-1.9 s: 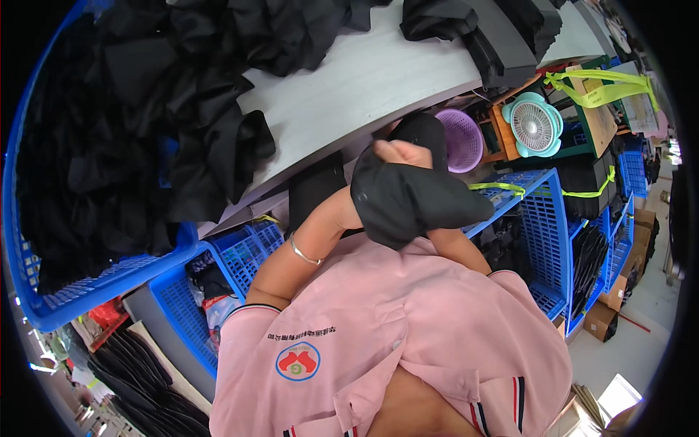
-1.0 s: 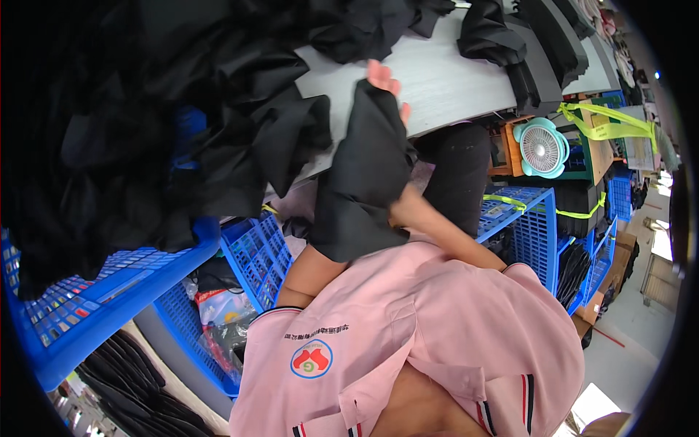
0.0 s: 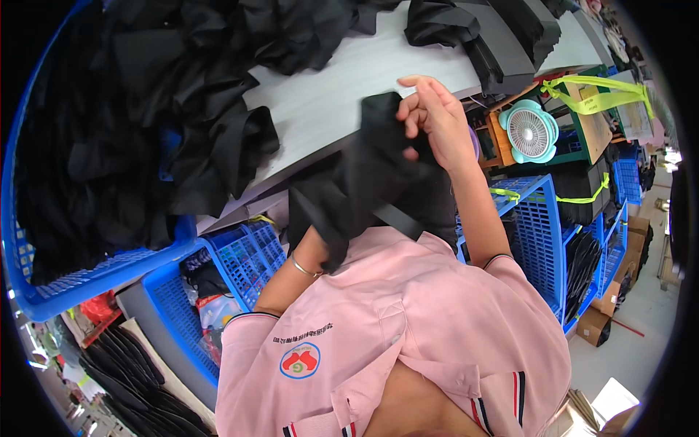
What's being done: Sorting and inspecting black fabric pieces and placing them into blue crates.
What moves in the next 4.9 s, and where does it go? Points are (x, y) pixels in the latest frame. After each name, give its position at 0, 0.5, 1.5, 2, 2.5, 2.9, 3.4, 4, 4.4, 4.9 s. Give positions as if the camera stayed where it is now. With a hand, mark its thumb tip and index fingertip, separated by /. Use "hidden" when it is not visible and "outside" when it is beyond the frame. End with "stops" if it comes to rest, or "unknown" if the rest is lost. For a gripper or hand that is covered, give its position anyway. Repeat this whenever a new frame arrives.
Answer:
black fabric sleeve with strap loop: (366, 180) (364, 177) (382, 51) (373, 59) (378, 59) (365, 59) (374, 82) (362, 62) (369, 55) (369, 55)
dark gray padding insert: (500, 42) (500, 42) (500, 42) (500, 42) (500, 42) (500, 42) (500, 42) (497, 36) (502, 34) (420, 147)
left hand: (368, 149)/(364, 117) (360, 166)/(368, 144) (351, 55)/(346, 43) (385, 107)/(381, 101) (365, 66)/(362, 59) (356, 104)/(359, 89) (402, 83)/(386, 54) (376, 39)/(355, 23) (418, 61)/(421, 49) (403, 154)/(443, 137)
right hand: (418, 90)/(403, 86) (403, 146)/(406, 121) (397, 88)/(404, 82) (391, 98)/(393, 90) (425, 85)/(430, 75) (410, 98)/(418, 73) (406, 139)/(396, 111) (487, 50)/(494, 43) (515, 59)/(520, 50) (438, 196)/(434, 180)

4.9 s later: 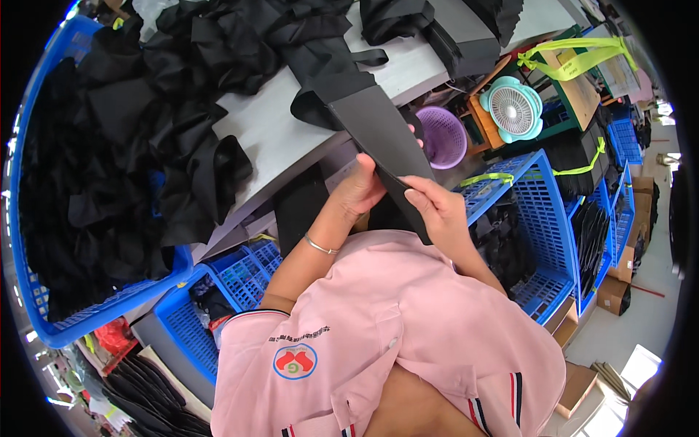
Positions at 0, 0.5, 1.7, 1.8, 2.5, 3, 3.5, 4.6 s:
black fabric sleeve with strap loop: (325, 66) (325, 66) (324, 63) (322, 63) (371, 91) (383, 98) (371, 106) (366, 101)
dark gray padding insert: (384, 147) (343, 157) (364, 127) (362, 124) hidden hidden hidden hidden
left hand: (361, 158)/(410, 132) (357, 151)/(361, 135) (329, 122)/(338, 75) (331, 123)/(342, 76) (379, 181)/(418, 155) (383, 184)/(355, 127) (350, 180)/(352, 135) (339, 182)/(324, 144)
right hand: (409, 193)/(404, 178) (402, 197)/(420, 173) (379, 152)/(378, 117) (378, 150)/(376, 114) (375, 163)/(373, 143) (390, 105)/(381, 97) (373, 111)/(365, 102) (371, 106)/(361, 99)

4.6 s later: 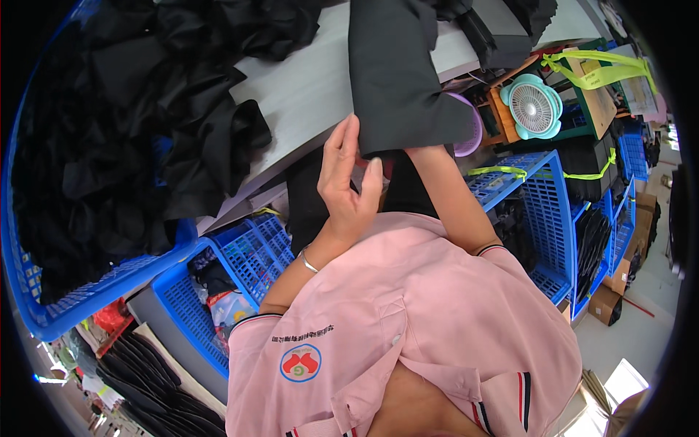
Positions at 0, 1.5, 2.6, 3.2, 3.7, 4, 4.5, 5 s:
black fabric sleeve with strap loop: (399, 79) (390, 70) (387, 128) (382, 143) (374, 104) (369, 93) stops
left hand: (368, 160)/(359, 117) (387, 142)/(393, 146) (365, 146)/(373, 136) (357, 135)/(362, 126) (339, 93)/(349, 84) (331, 77)/(309, 67) (371, 109)/(372, 75) (375, 109)/(370, 74)
right hand: (403, 84)/(390, 76) (368, 122)/(372, 117) (409, 117)/(407, 116) (406, 137)/(397, 126) (386, 82)/(383, 69) (368, 62)/(383, 45) (429, 75)/(434, 80) (396, 96)/(406, 109)

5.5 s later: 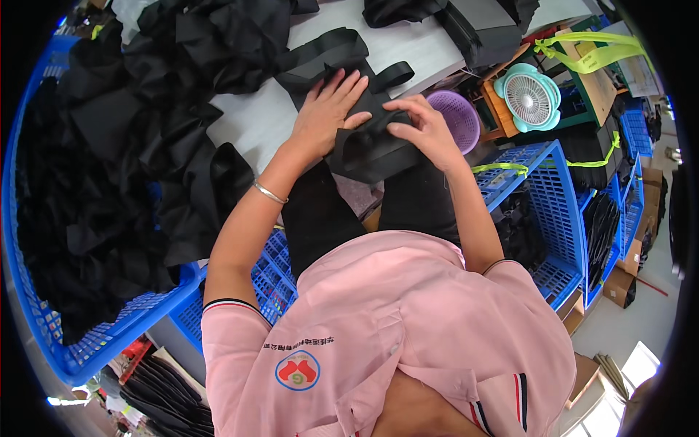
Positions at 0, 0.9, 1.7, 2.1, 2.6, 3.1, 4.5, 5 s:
black fabric sleeve with strap loop: (355, 107) (363, 115) (353, 120) (390, 142) (557, 220) hidden hidden hidden
black fabric sleeve with strap loop: (402, 9) (402, 9) (402, 9) (402, 9) (402, 9) (402, 9) (373, 117) (386, 150)
left hand: (369, 116)/(364, 78) (383, 142)/(374, 81) (361, 138)/(369, 92) (393, 149)/(398, 120) (365, 154)/(369, 141) (332, 138)/(335, 126) (419, 192)/(416, 187) (417, 224)/(417, 219)
right hand: (392, 129)/(388, 108) (390, 129)/(382, 133) (400, 139)/(386, 121) (428, 170)/(429, 151) (556, 249)/(553, 244) (439, 61)/(435, 50) (353, 135)/(338, 120) (359, 95)/(338, 89)

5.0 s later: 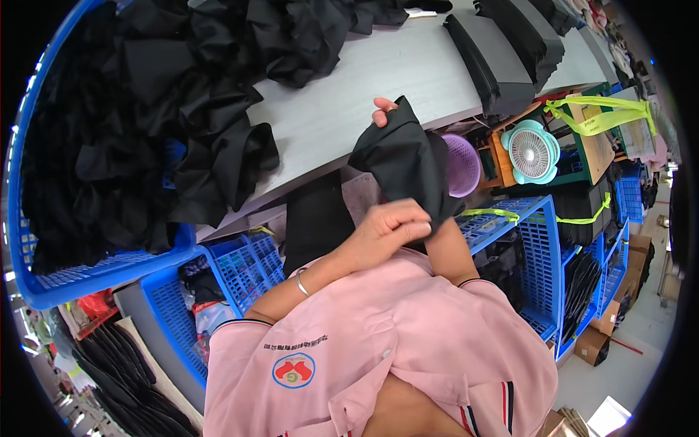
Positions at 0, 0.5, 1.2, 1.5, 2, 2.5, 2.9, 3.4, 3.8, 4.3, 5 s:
black fabric sleeve with strap loop: (406, 166) (328, 139) (377, 186) (397, 221) (331, 196) (334, 210) (339, 174) (348, 159) (379, 91) (393, 86) (388, 88)
left hand: (425, 231)/(424, 228) (285, 75)/(292, 75) (340, 128)/(367, 134) (397, 208)/(410, 195) (389, 175)/(399, 158) (385, 172)/(384, 144) (373, 155)/(380, 135) (331, 149)/(346, 138) (338, 139)/(341, 135) (368, 96)/(377, 91) (381, 108)/(377, 95)
right hand: (394, 114)/(376, 105) (356, 210)/(354, 204) (405, 136)/(398, 143) (337, 162)/(335, 168) (403, 163)/(405, 153) (404, 172)/(397, 177) (399, 154)/(399, 131) (428, 174)/(424, 167) (455, 75)/(458, 73) (408, 109)/(399, 98) (386, 112)/(388, 104)

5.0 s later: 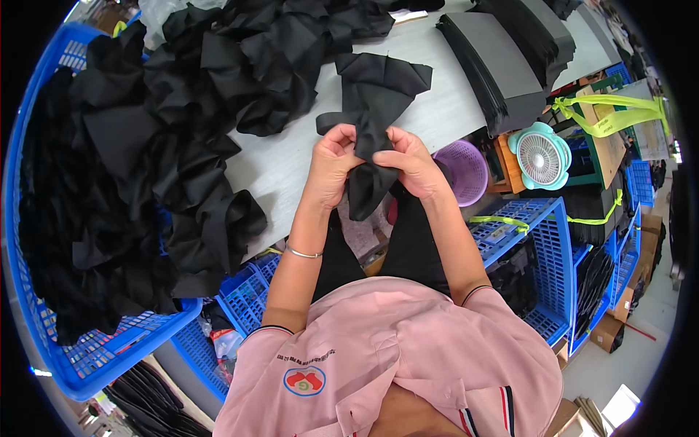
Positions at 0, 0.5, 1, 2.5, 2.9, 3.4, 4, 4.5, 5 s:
black fabric sleeve with strap loop: (374, 126) (374, 105) (380, 99) (380, 99) (380, 99) (380, 97) (422, 138) (438, 156) (427, 161)
dark gray padding insert: (502, 57) (502, 57) (500, 51) (422, 239) (418, 215) (413, 196) (416, 220) (427, 223) hidden
left hand: (368, 150)/(363, 134) (341, 148)/(322, 113) (348, 154)/(317, 127) (437, 256)/(443, 222) (377, 174)/(372, 153) (358, 156)/(368, 128) (392, 237)/(399, 200) (400, 229)/(418, 196) (392, 238)/(417, 209)
right hand: (374, 155)/(376, 143) (410, 142)/(430, 111) (491, 76)/(506, 66) (440, 272)/(446, 251) (435, 232)/(436, 212) (423, 218)/(432, 192) (434, 156)/(421, 144) (434, 170)/(422, 156) (436, 167)/(423, 159)

